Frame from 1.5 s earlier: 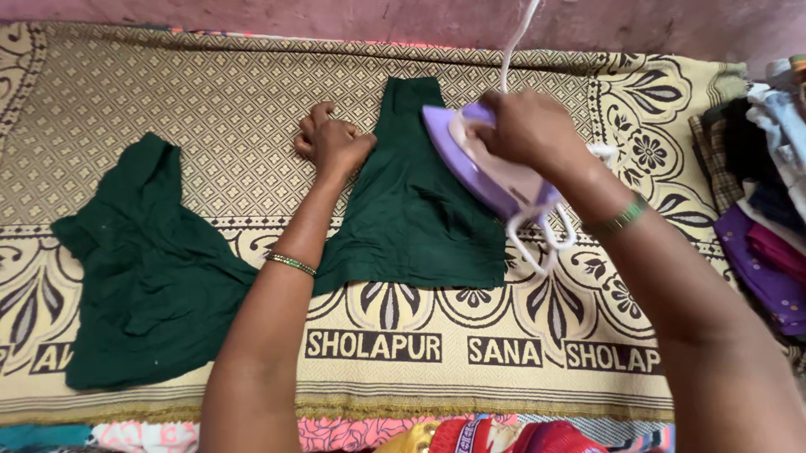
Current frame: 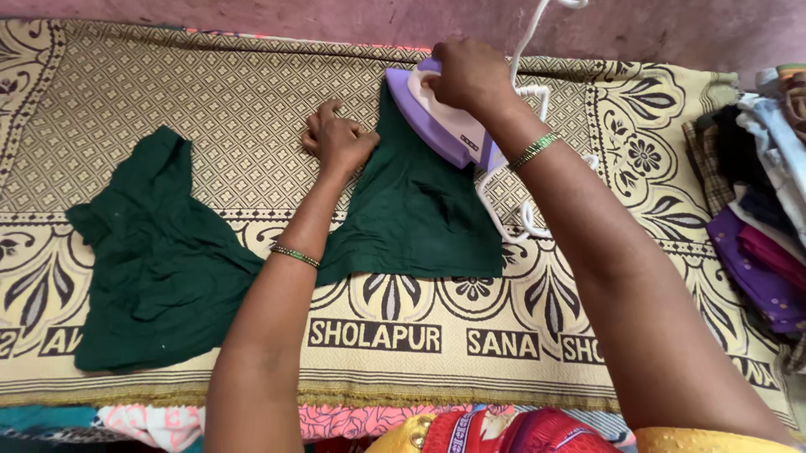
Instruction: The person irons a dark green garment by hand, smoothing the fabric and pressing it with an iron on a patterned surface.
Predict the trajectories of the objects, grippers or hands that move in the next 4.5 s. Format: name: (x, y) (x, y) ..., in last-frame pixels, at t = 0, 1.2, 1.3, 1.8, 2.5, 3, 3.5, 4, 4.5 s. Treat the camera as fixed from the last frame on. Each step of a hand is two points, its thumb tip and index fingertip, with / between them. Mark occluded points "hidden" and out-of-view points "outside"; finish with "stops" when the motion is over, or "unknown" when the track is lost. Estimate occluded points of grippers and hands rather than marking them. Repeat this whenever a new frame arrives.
purple and white iron: (441, 116) (500, 179) (518, 213) (604, 213) (533, 255) (529, 229) (514, 243) (545, 234) (549, 217)
dark green blouse: (325, 255) (327, 254) (326, 251) (312, 262) (368, 313) (376, 304) (366, 318) (369, 319) (366, 309)
left hand: (374, 141)/(364, 145) (373, 142)/(365, 145) (370, 141)/(363, 142) (489, 271)/(475, 219) (533, 405)/(530, 367) (435, 230)/(414, 235) (411, 245)/(400, 262) (408, 249)/(397, 263) (469, 151)/(443, 158)
right hand: (425, 85)/(438, 56) (482, 147)/(502, 128) (499, 178)/(517, 155) (599, 185)/(613, 155) (524, 233)/(525, 197) (527, 209)/(520, 174) (515, 225)/(516, 194) (541, 206)/(549, 180) (543, 185)/(553, 162)

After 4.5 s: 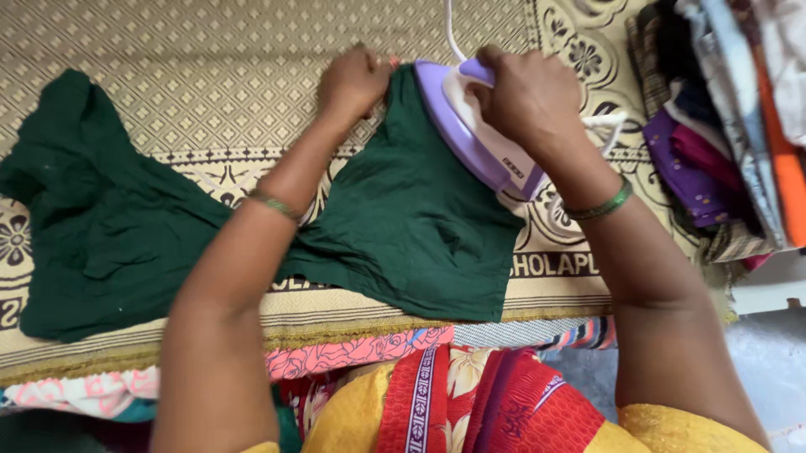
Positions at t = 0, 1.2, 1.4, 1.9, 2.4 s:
purple and white iron: (481, 128) (506, 168) (494, 157) (470, 122) (464, 159)
left hand: (396, 62)/(369, 74) (367, 76)/(367, 75) (369, 75)/(365, 75) (367, 71)/(366, 73) (368, 64)/(366, 70)
right hand: (472, 92)/(482, 64) (498, 141)/(503, 103) (486, 123)/(493, 95) (466, 89)/(467, 51) (463, 137)/(459, 99)

